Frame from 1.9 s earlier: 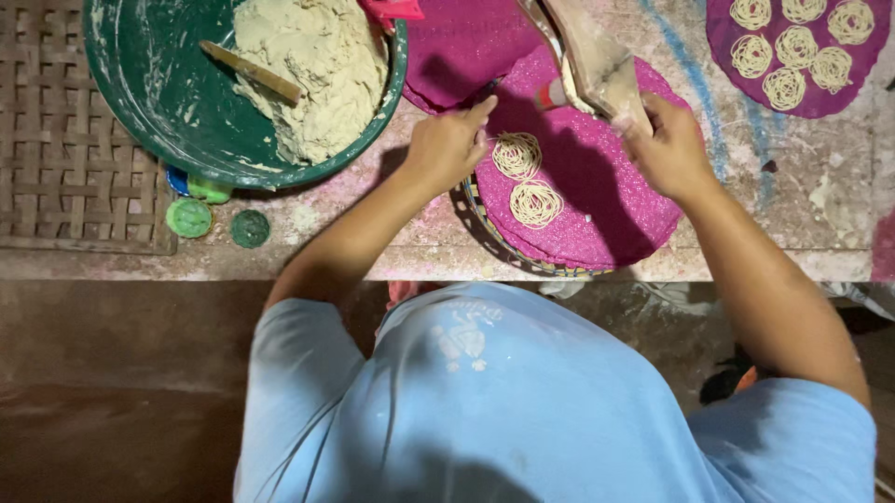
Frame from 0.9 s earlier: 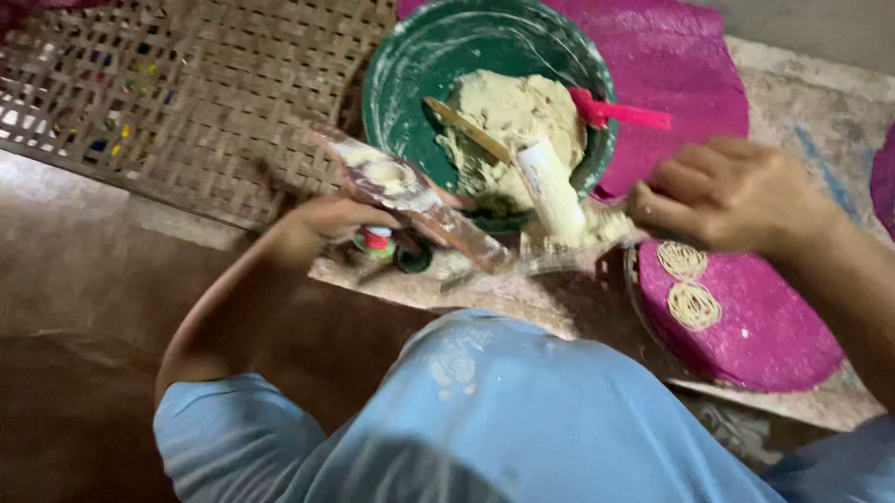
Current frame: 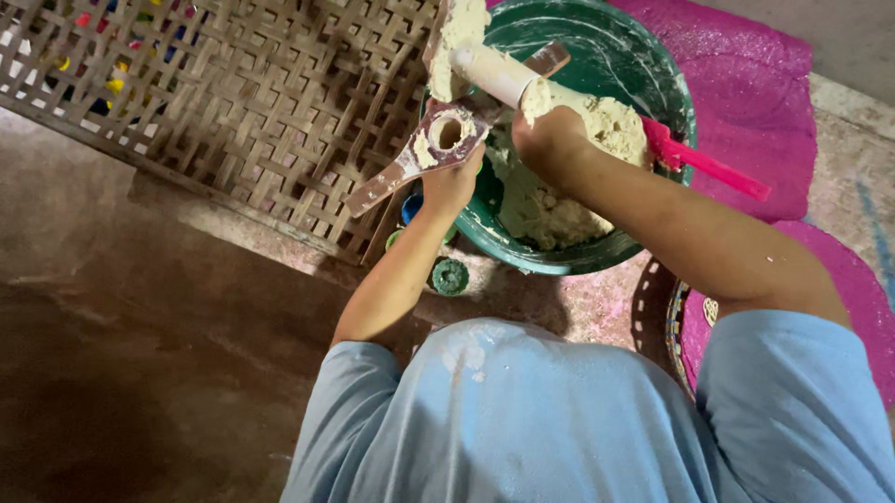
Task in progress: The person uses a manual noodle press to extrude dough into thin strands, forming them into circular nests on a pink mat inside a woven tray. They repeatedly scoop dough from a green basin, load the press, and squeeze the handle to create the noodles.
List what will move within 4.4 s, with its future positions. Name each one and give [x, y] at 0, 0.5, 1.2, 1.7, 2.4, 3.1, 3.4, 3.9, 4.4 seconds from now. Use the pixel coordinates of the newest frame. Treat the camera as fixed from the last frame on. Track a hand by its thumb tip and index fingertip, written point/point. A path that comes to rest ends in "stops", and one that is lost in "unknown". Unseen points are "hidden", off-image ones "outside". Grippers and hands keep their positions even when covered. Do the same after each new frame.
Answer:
wooden noodle press barrel half with nozzle: [446, 137] [450, 130] [500, 161] [489, 152] [522, 131] [508, 176] [483, 144] [491, 157] [497, 140]
wooden noodle press plunger half: [459, 53] [463, 53] [559, 103] [548, 106] [551, 34] [587, 149] [565, 85] [554, 104] [549, 64]
flat wooden spatula: hidden hidden [608, 179] [584, 185] [580, 150] [582, 162] [583, 169] [589, 182] [568, 117]
left hand: [481, 137]/[467, 117] [486, 131]/[463, 97] [533, 170]/[542, 109] [511, 175]/[509, 149] [540, 129]/[539, 61] [531, 215]/[539, 160] [518, 175]/[519, 146] [543, 175]/[541, 123] [530, 132]/[530, 83]
right hand: [517, 134]/[519, 128] [559, 219]/[572, 226] [656, 200]/[631, 177] [634, 201]/[622, 183] [594, 185]/[600, 152] [609, 211]/[611, 203] [658, 183]/[656, 157] [678, 204]/[671, 193] [628, 184]/[626, 139]

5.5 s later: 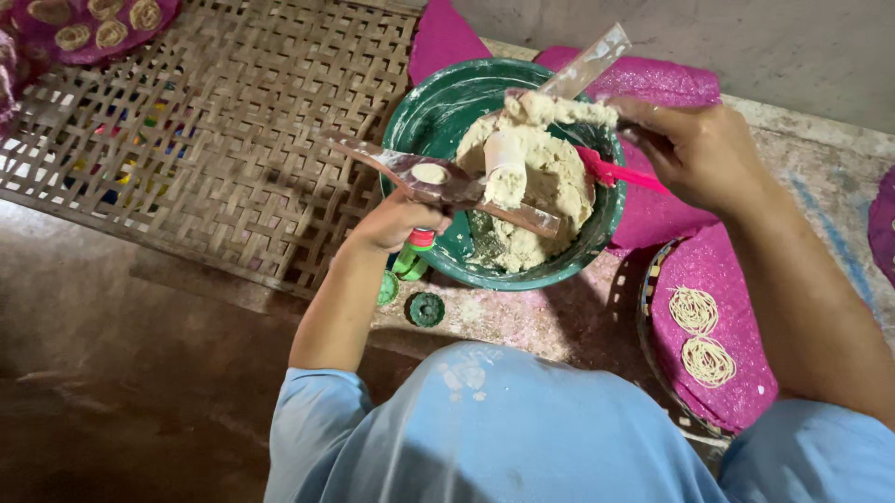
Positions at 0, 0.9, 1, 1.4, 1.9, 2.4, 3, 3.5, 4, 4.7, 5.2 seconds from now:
wooden noodle press barrel half with nozzle: [429, 179] [493, 159] [497, 160] [434, 138] [544, 264] [625, 364] [784, 373] [820, 365] [697, 379] [715, 327] [727, 312]
wooden noodle press plunger half: [510, 129] [520, 78] [521, 81] [427, 55] [693, 242] [707, 405] [831, 442] [885, 429] [792, 384] [776, 333] [783, 318]
flat wooden spatula: [562, 109] [543, 171] [538, 167] [521, 153] [504, 187] [488, 219] stops
round woven tray with pink mat: [741, 328] [741, 328] [741, 328] [741, 328] [741, 328] [741, 328] [701, 321] [711, 334] [779, 330] stops
round pink mesh mat: hidden hidden hidden hidden hidden hidden hidden [628, 227] [672, 234] stops
left hand: [442, 222]/[459, 195] [523, 192]/[522, 164] [522, 195]/[522, 165] [465, 169]/[461, 140] [553, 316]/[576, 276] [628, 409]/[643, 371] [678, 217]/[662, 202] [595, 310]/[593, 283] [687, 252]/[759, 236] [672, 213]/[698, 219] [687, 201]/[707, 217]
right hand: [624, 134]/[612, 106] [537, 177]/[538, 157] [533, 172]/[532, 176] [537, 184]/[537, 167] [726, 251]/[681, 191] [683, 413]/[712, 400] [753, 492]/[783, 432] [800, 479]/[787, 413] [813, 436]/[735, 443] [811, 379]/[798, 424] [814, 367]/[785, 398]

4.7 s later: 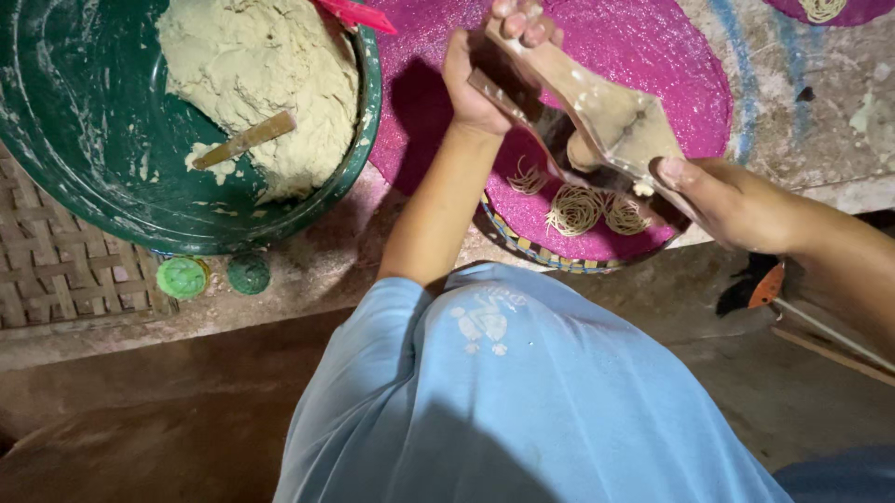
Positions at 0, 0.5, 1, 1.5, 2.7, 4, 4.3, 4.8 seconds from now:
wooden noodle press barrel half with nozzle: [562, 147] [565, 128] [563, 108] [561, 148] [551, 54] [606, 136] [601, 120] [618, 107]
wooden noodle press plunger half: [622, 129] [622, 112] [616, 99] [623, 119] [601, 25] [654, 113] [642, 103] [659, 91]
left hand: [463, 25]/[497, 18] [467, 1]/[498, 15] [512, 103]/[520, 83] [439, 15]/outside unknown
right hand: [667, 162]/[671, 203] [665, 151]/[652, 186] [657, 143]/[627, 165] [671, 157]/[627, 199] [646, 60]/[642, 106] [682, 144]/[674, 193] [676, 132]/[665, 176] [692, 123]/[679, 161]

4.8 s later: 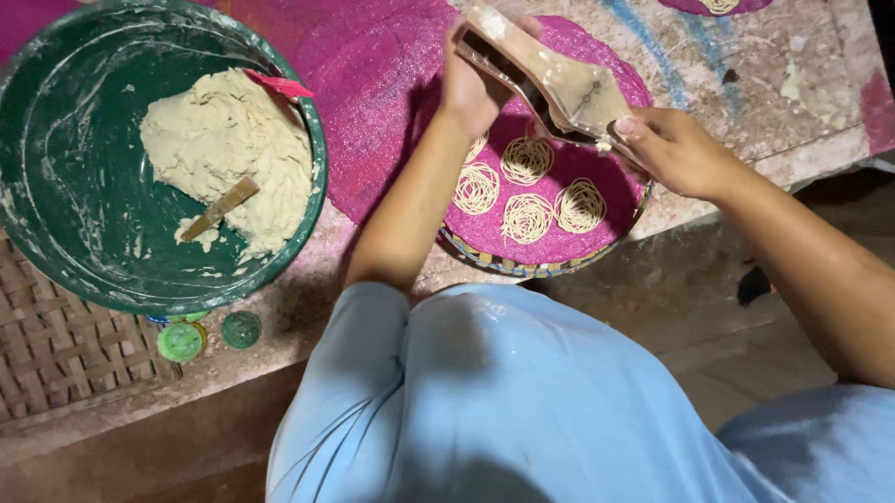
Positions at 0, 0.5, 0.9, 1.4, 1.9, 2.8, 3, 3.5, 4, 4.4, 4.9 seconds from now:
wooden noodle press barrel half with nozzle: [552, 119] [586, 118] [594, 132] [587, 119] [606, 107] [489, 261] [467, 338] [167, 259] [167, 215] [152, 192] [138, 216]
wooden noodle press plunger half: [585, 98] [624, 91] [629, 109] [615, 98] [635, 86] [543, 210] [524, 356] [355, 233] [119, 125] [72, 112] [63, 139]
flat wooden spatula: [220, 210] [220, 210] [220, 210] [220, 210] [220, 210] [220, 210] [220, 210] [220, 210] [220, 210] [220, 210] [253, 196]
left hand: [465, 21]/[511, 39] [508, 99]/[517, 57] outside/[528, 36] outside/[525, 25] outside/[559, 27] [560, 238]/[577, 198] [501, 315]/[506, 300] [216, 291]/[250, 273] [204, 210]/[186, 198] [172, 175]/[101, 163] [154, 189]/[114, 179]
right hand: [621, 120]/[623, 156] [658, 124]/[647, 171] [665, 130]/[669, 168] [655, 111]/[657, 148] [670, 103]/[675, 134] [621, 260]/[634, 164] [571, 353]/[554, 276] [386, 181]/[378, 171] [187, 190]/[118, 157] [180, 204]/[120, 188] [301, 170]/[267, 145]

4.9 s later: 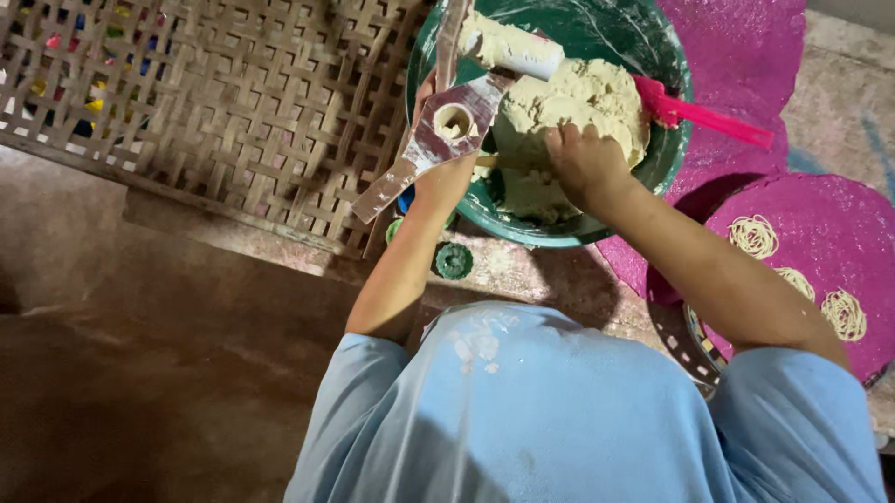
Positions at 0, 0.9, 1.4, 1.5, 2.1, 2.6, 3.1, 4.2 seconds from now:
wooden noodle press barrel half with nozzle: [453, 124] [460, 130] [461, 129] [460, 128] [518, 155] [495, 130] [506, 98] [615, 230]
wooden noodle press plunger half: [468, 35] [477, 42] [478, 48] [476, 45] [603, 115] [576, 56] [538, 8] [828, 216]
flat wooden spatula: [503, 162] hidden hidden hidden hidden [556, 115] [550, 154] [572, 158]
left hand: [484, 114]/[467, 87] [493, 113]/[477, 82] [493, 116]/[475, 84] [492, 119]/[474, 86] [551, 188]/[554, 126] [522, 133]/[523, 90] [521, 107]/[506, 37] [609, 279]/[650, 233]
right hand: [558, 170]/[550, 133] [562, 168]/[565, 167] [603, 215]/[599, 211] [618, 221]/[603, 217] [619, 179]/[605, 168] [611, 169]/[600, 134] [591, 190]/[587, 156] outside/[866, 119]

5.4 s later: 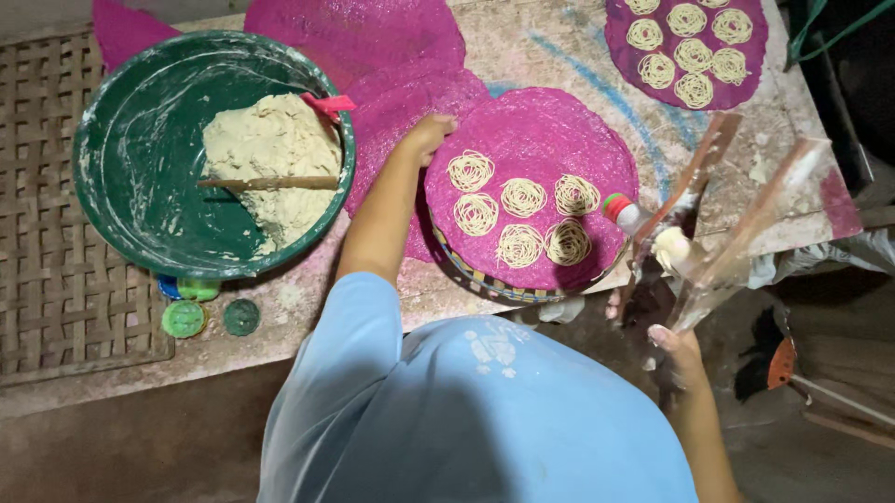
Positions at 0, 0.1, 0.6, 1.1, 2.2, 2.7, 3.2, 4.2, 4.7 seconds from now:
wooden noodle press barrel half with nozzle: [654, 240] [658, 235] [561, 212] [518, 241] [503, 188] [507, 181] [534, 205] [538, 161] [548, 153]
wooden noodle press plunger half: [713, 272] [716, 272] [618, 217] [566, 211] [541, 169] [541, 160] [570, 172] [569, 145] [575, 138]
round woven tray with pink mat: [531, 193] [530, 192] [547, 206] [540, 202] stops
left hand: [469, 112]/[473, 112] [456, 125]/[461, 117] [465, 258]/[432, 230] [436, 144]/[465, 125] [412, 96]/[457, 99] [463, 221]/[465, 176] [443, 95]/[488, 95] [454, 65]/[483, 79] [511, 147]/[513, 138]
right hand: [651, 331]/[637, 276] [653, 329]/[633, 273] [606, 281]/[583, 245] [605, 235]/[581, 269] [569, 196]/[573, 225] [571, 194]/[567, 219] [606, 194]/[595, 243] [596, 168]/[611, 205] [604, 164]/[603, 194]

